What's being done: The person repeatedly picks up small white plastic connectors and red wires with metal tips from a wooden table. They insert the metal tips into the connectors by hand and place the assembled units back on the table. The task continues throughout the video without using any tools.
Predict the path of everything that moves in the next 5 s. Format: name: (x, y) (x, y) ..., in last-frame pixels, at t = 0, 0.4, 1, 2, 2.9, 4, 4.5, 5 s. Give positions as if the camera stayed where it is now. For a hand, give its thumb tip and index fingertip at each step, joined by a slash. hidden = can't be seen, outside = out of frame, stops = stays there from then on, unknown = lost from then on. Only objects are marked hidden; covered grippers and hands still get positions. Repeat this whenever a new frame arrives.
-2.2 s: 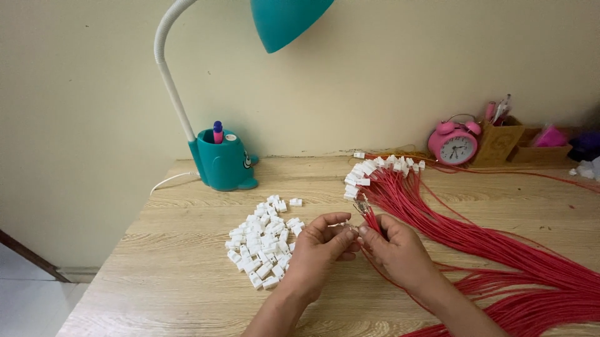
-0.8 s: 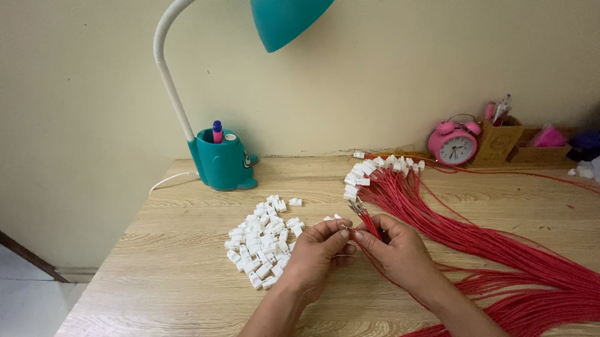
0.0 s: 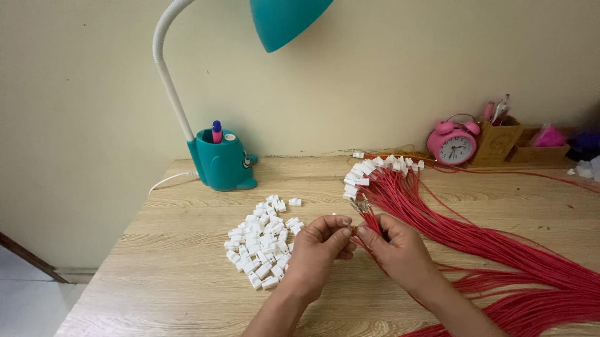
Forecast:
left hand: (350, 232)/(351, 225) (346, 229)/(344, 221) (344, 226)/(346, 226) (302, 220)/(309, 214) (335, 243)/(336, 228) (339, 244)/(340, 230) (344, 247)/(347, 233) (339, 244)/(344, 232)
right hand: (360, 229)/(360, 235) (359, 232)/(357, 231) (361, 233)/(350, 233) (355, 236)/(354, 232) (358, 244)/(357, 240) (356, 237)/(354, 235) (355, 241)/(350, 240) (354, 242)/(346, 237)

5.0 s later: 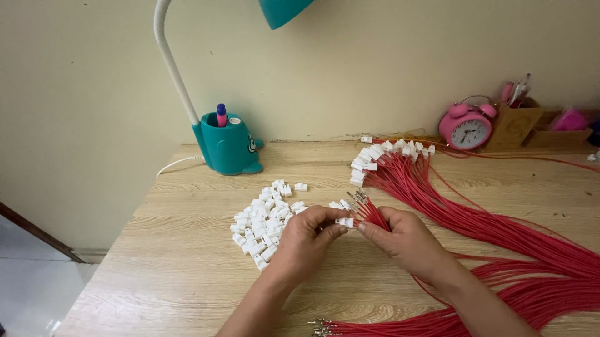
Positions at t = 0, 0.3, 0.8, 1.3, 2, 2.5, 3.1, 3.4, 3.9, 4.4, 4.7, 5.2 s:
bunch of red wires with metal tips: (374, 216) (376, 206) (366, 216) (376, 209) (371, 215) (377, 209) (378, 207) (380, 205) (380, 210) (379, 212) (376, 214) (372, 214)
small white plastic connector: (345, 223) (340, 219) hidden hidden (332, 227) hidden hidden hidden hidden hidden hidden hidden
small white plastic connector: hidden hidden hidden hidden hidden (331, 212) (334, 207) (336, 207) (342, 212) (346, 215) (347, 216) (341, 220)
left hand: (345, 228)/(349, 216) (340, 223)/(343, 211) (346, 215)/(348, 216) (345, 215)/(343, 222) (298, 263)/(305, 252) (328, 208)/(329, 205) (327, 204)/(329, 205) (329, 205)/(330, 206) (334, 210)/(335, 209) (342, 214)/(342, 214) (343, 216)/(343, 216) (351, 219)/(352, 208)
right hand: (359, 225)/(351, 221) (365, 214)/(357, 212) (357, 227)/(353, 231) (361, 218)/(351, 212) (354, 215)/(354, 228) (360, 204)/(362, 220) (366, 213)/(360, 217) (368, 212)/(359, 208) (363, 217)/(364, 222) (363, 221)/(366, 227) (362, 222)/(363, 228) (361, 224)/(355, 231)

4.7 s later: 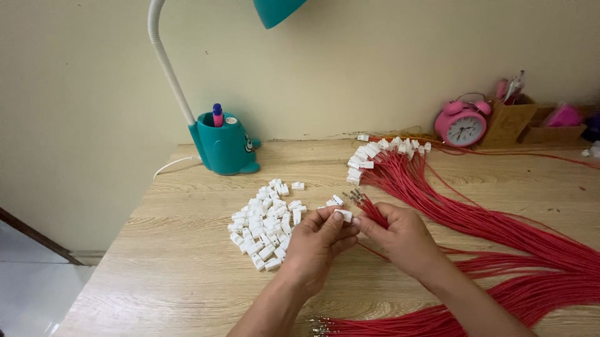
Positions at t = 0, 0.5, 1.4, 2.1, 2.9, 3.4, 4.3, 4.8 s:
small white plastic connector: (344, 215) (339, 219) (330, 226) (330, 226) hidden hidden hidden hidden
small white plastic connector: hidden hidden hidden hidden (331, 210) (331, 212) (340, 216) (348, 218)
left hand: (341, 215)/(341, 215) (349, 218)/(349, 207) (295, 226)/(296, 217) (304, 232)/(311, 225) (324, 206)/(325, 203) (325, 206)/(328, 208) (334, 211)/(331, 214) (344, 214)/(343, 220)

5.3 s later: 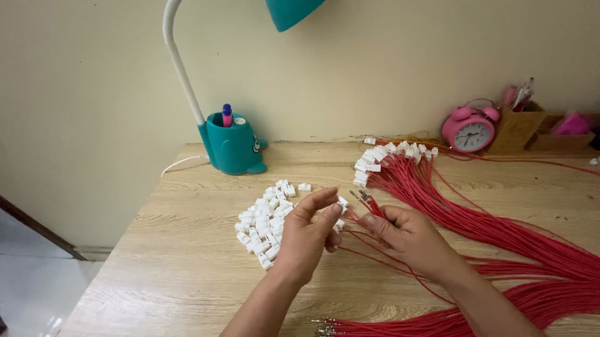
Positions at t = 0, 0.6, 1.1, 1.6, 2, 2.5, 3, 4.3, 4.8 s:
bunch of red wires with metal tips: (375, 209) (384, 210) (384, 214) (385, 215) (388, 211) (391, 211) (388, 212) (378, 219) (374, 224)
small white plastic connector: hidden hidden hidden hidden (330, 204) (336, 215) (335, 214) (340, 217) (340, 222)
left hand: (338, 208)/(338, 191) (342, 212)/(345, 206) (293, 219)/(297, 215) (306, 227)/(303, 223) (329, 205)/(332, 200) (327, 210)/(338, 217) (327, 208)/(337, 219) (339, 216)/(342, 213) (347, 221)/(349, 218)
right hand: (365, 218)/(353, 216) (367, 217)/(361, 219) (368, 222)/(370, 221) (369, 219)/(368, 221) (369, 218)/(372, 215) (370, 224)/(371, 213) (368, 226)/(369, 218) (361, 229)/(362, 230) (357, 232)/(360, 231)

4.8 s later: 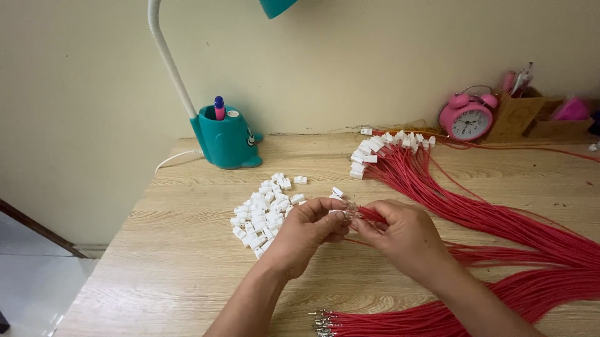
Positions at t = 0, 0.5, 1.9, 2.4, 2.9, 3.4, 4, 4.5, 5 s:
bunch of red wires with metal tips: (371, 215) (375, 202) (375, 201) (368, 209) (369, 206) (369, 206) (376, 205) (370, 210) (366, 213)
left hand: (345, 214)/(346, 210) (339, 213)/(341, 203) (344, 213)/(344, 202) (335, 220)/(340, 220) (297, 220)/(296, 213) (306, 220)/(308, 213) (330, 217)/(334, 203) (333, 216)/(338, 205) (336, 217)/(342, 208)
right hand: (355, 224)/(358, 223) (361, 204)/(357, 217) (362, 210)/(356, 212) (355, 219)/(354, 218) (359, 214)/(357, 216) (360, 215)/(357, 216) (362, 220)/(362, 216) (358, 223)/(372, 229) (355, 224)/(370, 232)

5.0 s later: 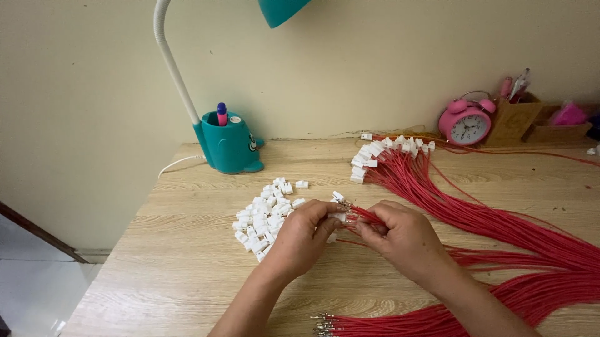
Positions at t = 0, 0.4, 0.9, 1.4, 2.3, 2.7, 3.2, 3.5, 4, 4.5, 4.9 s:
left hand: (338, 220)/(344, 212) (342, 220)/(344, 225) (346, 226)/(351, 222) (336, 220)/(345, 213) (334, 222)/(342, 210) (334, 220)/(340, 212) (334, 221)/(340, 214) (338, 222)/(344, 214) (341, 223)/(349, 216) (342, 222)/(348, 218) (345, 225)/(349, 211)
right hand: (357, 227)/(371, 235) (358, 226)/(378, 235) (359, 226)/(377, 236) (362, 225)/(374, 233) (363, 223)/(377, 233) (362, 225)/(369, 230) (361, 227)/(370, 231) (359, 229)/(362, 232) (357, 230)/(360, 230) (356, 228)/(363, 229) (358, 224)/(361, 223)

